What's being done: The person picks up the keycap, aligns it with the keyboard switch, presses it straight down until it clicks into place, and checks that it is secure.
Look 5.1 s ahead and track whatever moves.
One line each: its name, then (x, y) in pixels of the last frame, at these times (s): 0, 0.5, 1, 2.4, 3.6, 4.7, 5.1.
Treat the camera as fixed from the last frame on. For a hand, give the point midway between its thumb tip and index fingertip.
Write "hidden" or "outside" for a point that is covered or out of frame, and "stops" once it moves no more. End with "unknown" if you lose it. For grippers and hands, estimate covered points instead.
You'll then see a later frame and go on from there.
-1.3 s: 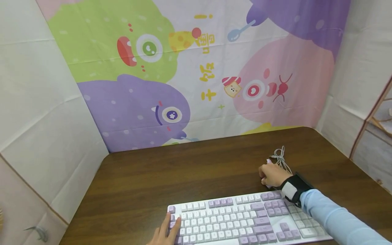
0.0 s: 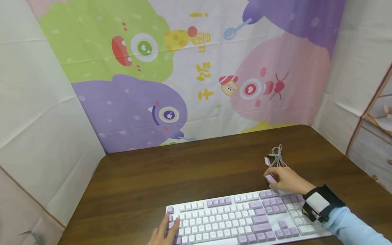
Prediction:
long purple keycap: (271, 179) (308, 191) (312, 204) hidden (318, 210) hidden hidden
left hand: (183, 229) (184, 229) (222, 220) (308, 218) (308, 216) (307, 219) (305, 220)
right hand: (261, 178) (299, 188) (304, 201) unknown

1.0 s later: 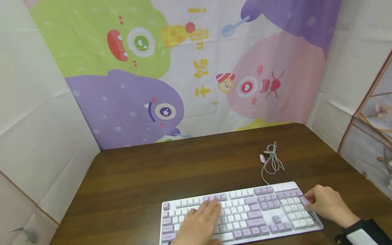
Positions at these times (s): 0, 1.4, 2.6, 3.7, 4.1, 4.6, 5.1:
left hand: (217, 216) (300, 213) (299, 211) (299, 215) (297, 215) (268, 204) (189, 212)

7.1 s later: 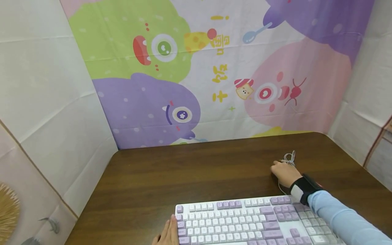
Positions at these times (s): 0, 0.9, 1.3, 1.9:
long purple keycap: hidden (266, 184) (268, 186) (287, 190)
right hand: (271, 173) (264, 180) (264, 183) (279, 187)

